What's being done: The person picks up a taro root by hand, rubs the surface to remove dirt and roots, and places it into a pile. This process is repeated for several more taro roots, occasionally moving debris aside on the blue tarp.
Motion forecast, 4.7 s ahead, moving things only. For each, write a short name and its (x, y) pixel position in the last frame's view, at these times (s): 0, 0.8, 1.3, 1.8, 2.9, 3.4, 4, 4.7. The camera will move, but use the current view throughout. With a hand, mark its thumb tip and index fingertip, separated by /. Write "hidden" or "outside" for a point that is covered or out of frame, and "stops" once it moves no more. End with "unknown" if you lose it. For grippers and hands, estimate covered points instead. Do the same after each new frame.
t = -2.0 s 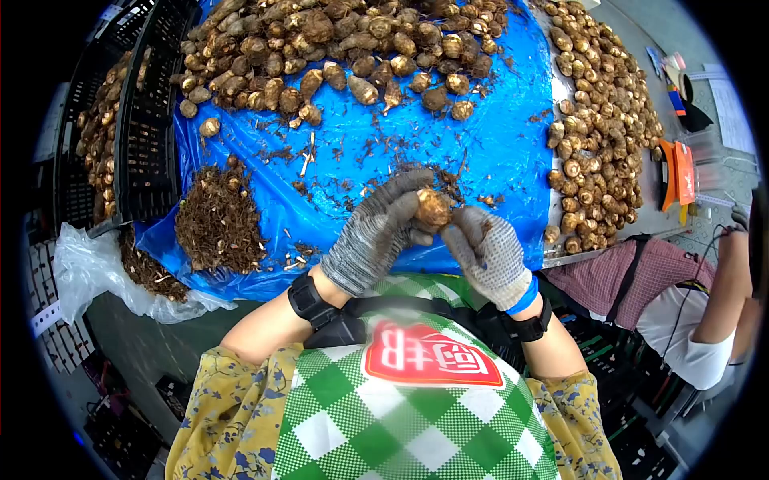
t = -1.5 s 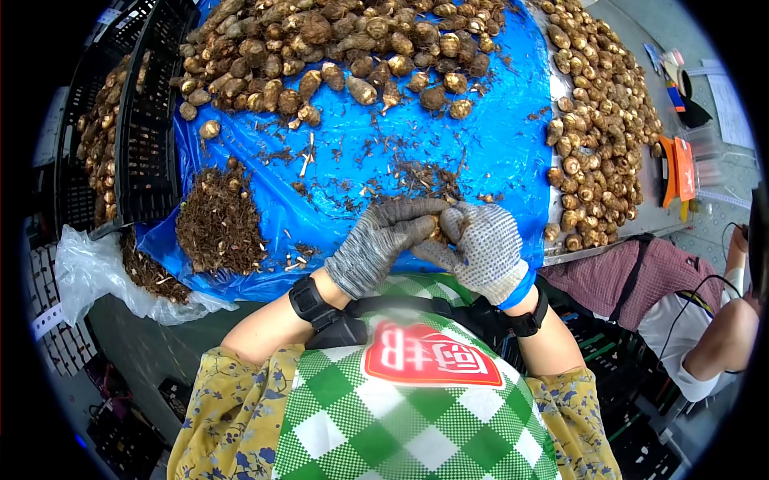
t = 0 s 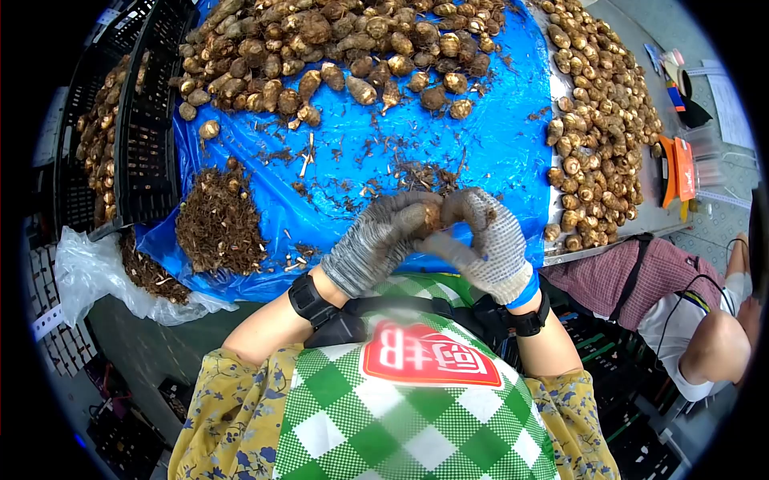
round brown taro root: (429, 216) (422, 214) (426, 231) (433, 227) (493, 336) (520, 329) (540, 309) hidden
left hand: (421, 211)/(441, 201) (397, 190)/(436, 200) (424, 209)/(445, 224) (416, 254)/(428, 213) (517, 311)/(506, 315) (520, 313)/(507, 316) (496, 285)/(460, 299) (387, 220)/(391, 233)
right hand: (433, 232)/(451, 215) (455, 202)/(465, 199) (423, 239)/(442, 244) (432, 254)/(430, 220) (522, 350)/(508, 343) (517, 359)/(532, 336) (530, 311)/(542, 294) (592, 214)/(607, 205)

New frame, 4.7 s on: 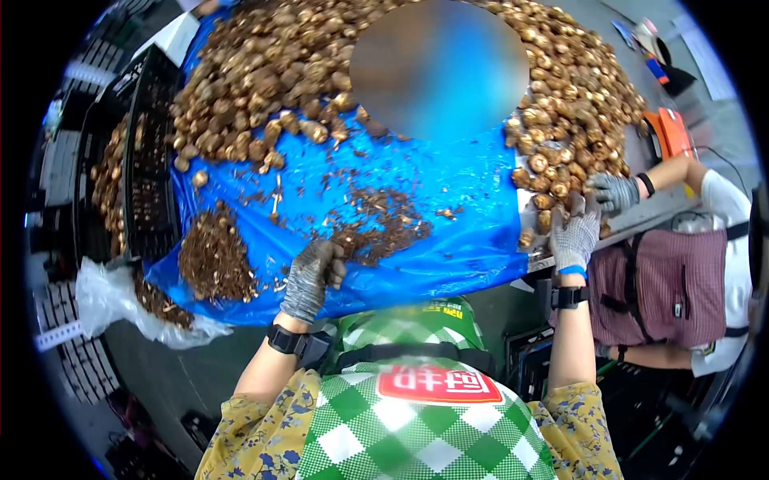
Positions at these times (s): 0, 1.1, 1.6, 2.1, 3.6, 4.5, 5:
round taro root with pale tip: hidden (248, 244) (292, 239) (325, 248) (334, 248) (326, 254) (326, 248)
clump of dirt and root debris: (379, 226) (283, 240) (273, 238) stops
left hand: (327, 243)/(338, 254) (232, 255)/(264, 231) (277, 243)/(307, 226) (323, 249)/(339, 232) (335, 267)/(340, 230) (343, 275)/(342, 238) (338, 269)/(337, 227)
right hand: (561, 208)/(577, 195) (384, 208)/(402, 192) (347, 250)/(359, 248) (332, 272)/(354, 266) (343, 257)/(355, 256) (329, 256)/(342, 257) (345, 248)/(353, 245)

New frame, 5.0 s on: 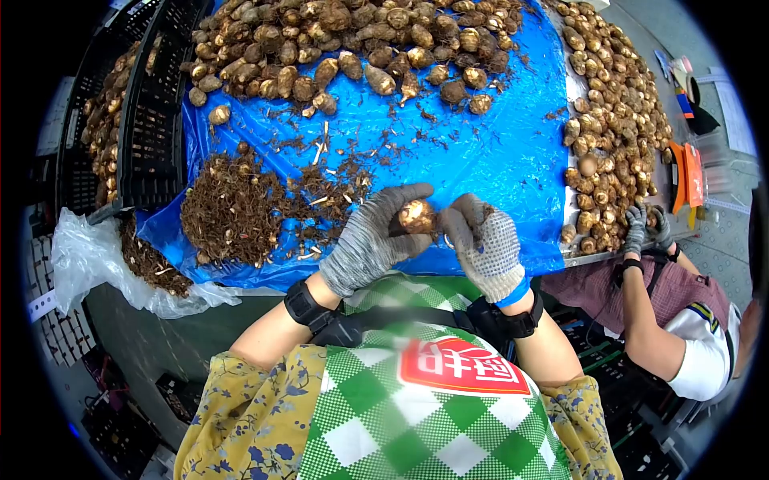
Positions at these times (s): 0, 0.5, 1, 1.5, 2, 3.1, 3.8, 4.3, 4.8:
round taro root with pale tip: (416, 217) (422, 224) (431, 233) (426, 227) (439, 238) (425, 218) (420, 208) (427, 236) (425, 216)
left hand: (433, 245)/(428, 194) (436, 251)/(435, 208) (442, 264)/(446, 213) (440, 250)/(437, 207) (447, 266)/(446, 222) (420, 220)/(433, 200) (408, 201)/(422, 182) (437, 237)/(443, 223) (414, 209)/(429, 190)
right hand: (440, 221)/(442, 218) (447, 228)/(451, 233) (437, 234)/(445, 234) (455, 220)/(455, 225) (447, 224)/(446, 224) (436, 243)/(453, 235) (436, 242)/(443, 246) (420, 261)/(454, 248) (448, 226)/(460, 215)

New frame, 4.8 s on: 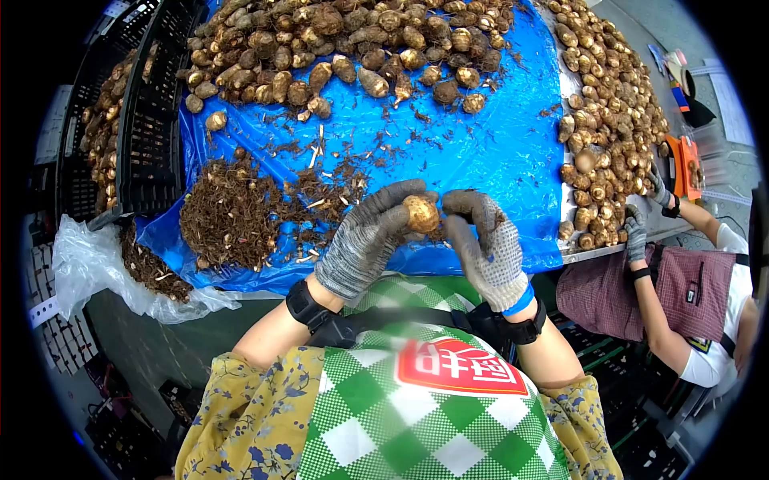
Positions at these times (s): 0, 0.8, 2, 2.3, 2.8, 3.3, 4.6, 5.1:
round taro root with pale tip: (419, 215) (411, 217) (409, 235) (415, 243) (426, 239) (415, 244) (414, 248) (417, 235)
left hand: (407, 208)/(423, 189) (389, 194)/(420, 202) (399, 188)/(431, 237) (412, 206)/(438, 244) (426, 207)/(454, 210) (425, 201)/(460, 236) (446, 250)/(458, 236) (392, 187)/(450, 232)
right hand: (442, 224)/(454, 213) (416, 242)/(437, 196) (445, 223)/(447, 212) (427, 245)/(418, 215) (431, 221)/(422, 200) (422, 232)/(406, 221) (422, 250)/(410, 235) (440, 221)/(428, 204)

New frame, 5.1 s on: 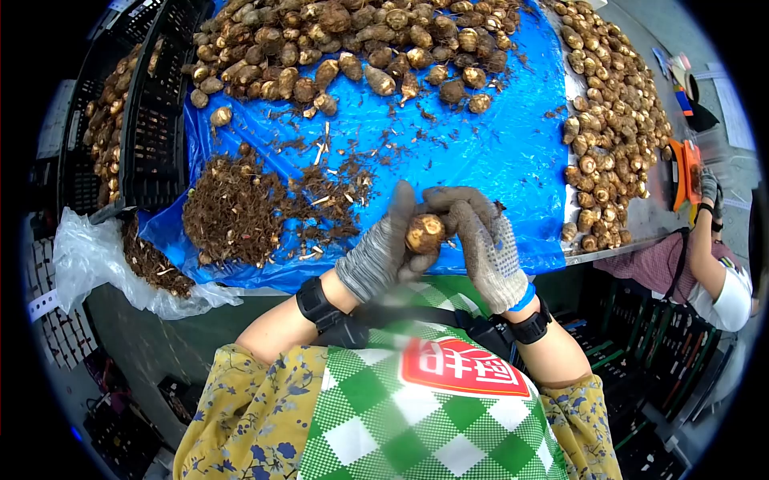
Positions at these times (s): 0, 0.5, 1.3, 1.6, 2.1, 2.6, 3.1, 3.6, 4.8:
round taro root with pale tip: (424, 233) (423, 216) (419, 222) (431, 227) hidden hidden hidden hidden hidden
small mottled taro root: (479, 103) (479, 103) (479, 103) (479, 103) (479, 103) (472, 73) (437, 125) stops
bunch of dirty taro roots: (386, 60) (386, 60) (386, 60) (386, 60) (386, 60) (386, 60) (365, 58) (376, 58) (420, 142)
left hand: (400, 184)/(457, 230) (409, 196)/(441, 211) (400, 190)/(443, 221) (426, 201)/(448, 239) (378, 207)/(374, 186) (400, 177)/(411, 135) (261, 60)/(242, 43) (298, 46)/(281, 38) (415, 191)/(414, 153)
right hand: (447, 219)/(435, 202) (449, 219)/(457, 192) (468, 212)/(474, 193) (428, 246)/(424, 203) (597, 178)/(610, 178) (475, 96)/(493, 70) (483, 51)/(495, 26) (457, 37)/(459, 24) (462, 157)/(460, 130)

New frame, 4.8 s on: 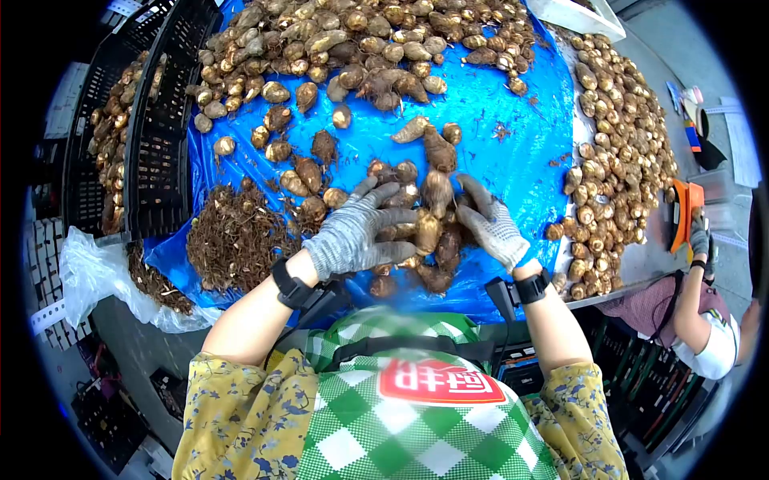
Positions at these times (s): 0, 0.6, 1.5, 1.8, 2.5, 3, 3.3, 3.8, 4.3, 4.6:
small mottled taro root: (382, 286) (382, 286) (434, 302) (430, 311) (434, 297) (433, 271) (441, 297) (451, 283) (434, 285) (440, 298)
left hand: (407, 255)/(409, 214) (405, 274)/(415, 262) (435, 291)/(457, 304) (427, 279)/(454, 304) (440, 297)/(450, 298) (427, 274)/(444, 266) (442, 312)/(460, 296) (454, 330)/(460, 277) (463, 330)/(467, 292) (469, 337)/(471, 300)
right hand: (457, 217)/(459, 186) (468, 278)/(475, 245) (412, 331)/(453, 311) (431, 304)/(445, 308) (421, 333)/(456, 331) (443, 300)/(452, 288) (445, 314)/(447, 307) (462, 308)/(460, 302) (463, 316)/(475, 320) (484, 308)/(487, 305)

